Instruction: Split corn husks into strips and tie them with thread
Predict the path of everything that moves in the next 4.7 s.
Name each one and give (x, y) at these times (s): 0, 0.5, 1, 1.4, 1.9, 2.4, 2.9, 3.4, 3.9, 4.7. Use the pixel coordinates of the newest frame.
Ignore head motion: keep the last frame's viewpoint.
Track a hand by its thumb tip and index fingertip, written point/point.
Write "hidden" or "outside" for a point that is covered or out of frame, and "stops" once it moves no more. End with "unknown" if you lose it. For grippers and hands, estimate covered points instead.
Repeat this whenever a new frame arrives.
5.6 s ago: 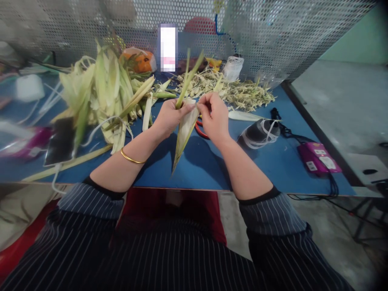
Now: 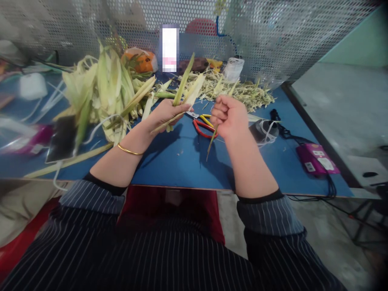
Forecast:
bundle of narrow corn husk strips: (183, 82) (181, 84) (179, 86) (177, 87) (132, 74) (154, 83) (158, 86) (156, 90) (162, 90) (201, 103)
right hand: (217, 92)/(224, 103) (243, 77)/(232, 92) (238, 78)/(222, 95) (216, 97)/(210, 97) (203, 107)/(196, 104) (190, 112)/(190, 121) (183, 121)/(179, 121) (178, 121)/(183, 125) (176, 129)/(183, 127) (195, 104)/(196, 103)

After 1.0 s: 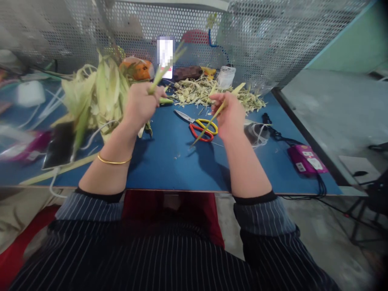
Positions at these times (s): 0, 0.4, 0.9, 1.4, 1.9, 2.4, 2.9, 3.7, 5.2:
bundle of narrow corn husk strips: (175, 93) (173, 94) (130, 82) (152, 90) (155, 93) (154, 96) (159, 96) (196, 109) (181, 132)
right hand: (230, 86)/(215, 101) (210, 103)/(204, 103) (198, 113)/(191, 110) (186, 117)/(186, 125) (179, 125)/(176, 125) (175, 126)/(179, 129) (173, 134)/(179, 131) (190, 110)/(191, 109) (196, 104)/(199, 111)

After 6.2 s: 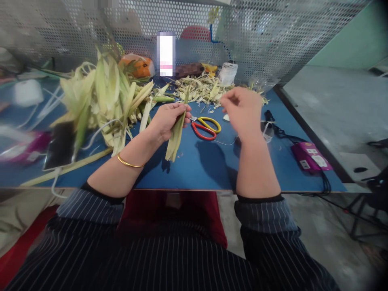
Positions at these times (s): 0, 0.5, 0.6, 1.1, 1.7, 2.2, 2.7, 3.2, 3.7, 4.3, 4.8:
bundle of narrow corn husk strips: (178, 131) (181, 135) (181, 137) (179, 150) (167, 131) (169, 131) (168, 131) (168, 130) (166, 130) (173, 131) (177, 134)
red and yellow scissors: (202, 125) (202, 125) (202, 125) (202, 125) (199, 125) (209, 144) (224, 159) (219, 141) (213, 141) stops
thin white thread: (226, 143) (217, 145) (218, 144) (212, 142) (186, 120) (190, 118) (191, 120) (178, 130) (177, 108) (198, 101) (196, 101)
left hand: (188, 107)/(190, 111) (191, 115)/(194, 118) (193, 118)/(196, 121) (202, 138)/(206, 143) (185, 112)/(185, 116) (184, 111)/(184, 114) (185, 113)/(184, 115) (184, 111)/(184, 114) (184, 106)/(185, 110) (189, 110)/(190, 114) (196, 113)/(197, 118)
right hand: (219, 101)/(218, 105) (217, 142)/(218, 143) (219, 141)/(219, 142) (192, 154)/(192, 156) (209, 135)/(207, 133) (220, 154)/(216, 137) (227, 152)/(220, 152) (214, 139)/(220, 135) (182, 116)/(184, 118) (214, 91)/(217, 100) (193, 103)/(195, 109)

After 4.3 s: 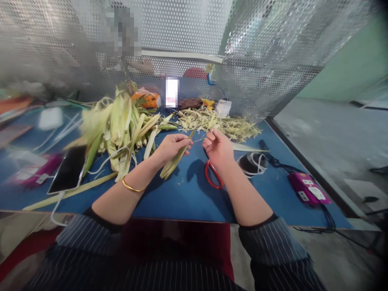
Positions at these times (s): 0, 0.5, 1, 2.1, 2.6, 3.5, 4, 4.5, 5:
bundle of narrow corn husk strips: (176, 158) (179, 163) (176, 161) (172, 158) (178, 162) (173, 154) (179, 134) (181, 143) (183, 153)
thin white thread: (198, 140) (197, 142) (199, 142) (201, 139) (195, 141) (196, 148) (190, 141) (186, 144) (198, 149)
left hand: (191, 140)/(191, 145) (197, 145)/(198, 149) (191, 141)/(193, 143) (190, 138)/(190, 140) (191, 142)/(194, 142) (189, 152)/(191, 156) (186, 138)/(186, 144) (184, 141)/(187, 146) (192, 153)/(195, 158)
right hand: (212, 127)/(215, 134) (195, 137)/(196, 141) (210, 125)/(210, 137) (207, 132)/(208, 137) (196, 140)/(198, 144) (197, 141)/(200, 145) (192, 145)/(195, 150) (189, 146)/(190, 153) (198, 143)/(200, 147)

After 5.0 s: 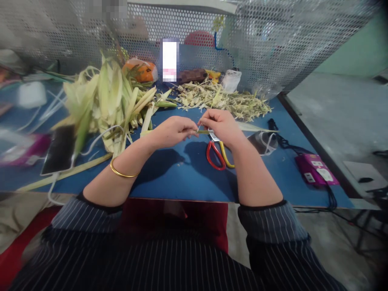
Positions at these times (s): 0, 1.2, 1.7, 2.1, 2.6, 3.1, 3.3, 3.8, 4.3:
bundle of narrow corn husk strips: (182, 132) (171, 126) (169, 128) (171, 129) (167, 130) (183, 112) (185, 114) (194, 122) (153, 136)
thin white thread: (199, 128) (187, 118) (187, 118) (186, 120) (190, 118) (186, 119) (184, 122) (196, 123) (189, 122)
left hand: (193, 132)/(196, 138) (185, 117)/(185, 120) (188, 111)/(188, 119) (186, 115)/(189, 119) (183, 114)/(187, 119) (180, 114)/(183, 118) (180, 117)/(184, 120) (193, 125)/(193, 128) (185, 124)/(188, 129)
right hand: (200, 121)/(201, 126) (190, 120)/(193, 129) (192, 116)/(192, 125) (187, 122)/(189, 131) (194, 117)/(194, 127) (189, 124)/(189, 133) (186, 127)/(188, 135) (200, 108)/(205, 117) (190, 121)/(193, 131)

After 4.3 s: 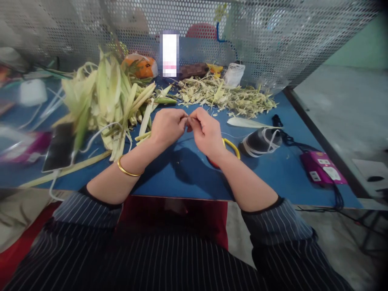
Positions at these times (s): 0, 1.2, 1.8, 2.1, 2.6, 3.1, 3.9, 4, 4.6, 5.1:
bundle of narrow corn husk strips: (152, 133) hidden hidden (183, 156) (181, 158) (178, 161) (174, 156) stops
thin white thread: (188, 119) (186, 118) (192, 125) (193, 126) (185, 127) (187, 129) (193, 129) (192, 130) (190, 124) (192, 127)
right hand: (189, 117)/(192, 127) (191, 118)/(190, 125) (197, 121)/(197, 126) (196, 123)/(196, 128) (190, 125)/(192, 129) (190, 129)/(191, 133) (195, 127)/(198, 132) (193, 127)/(197, 133) (193, 122)/(192, 123) (195, 126)/(195, 127)

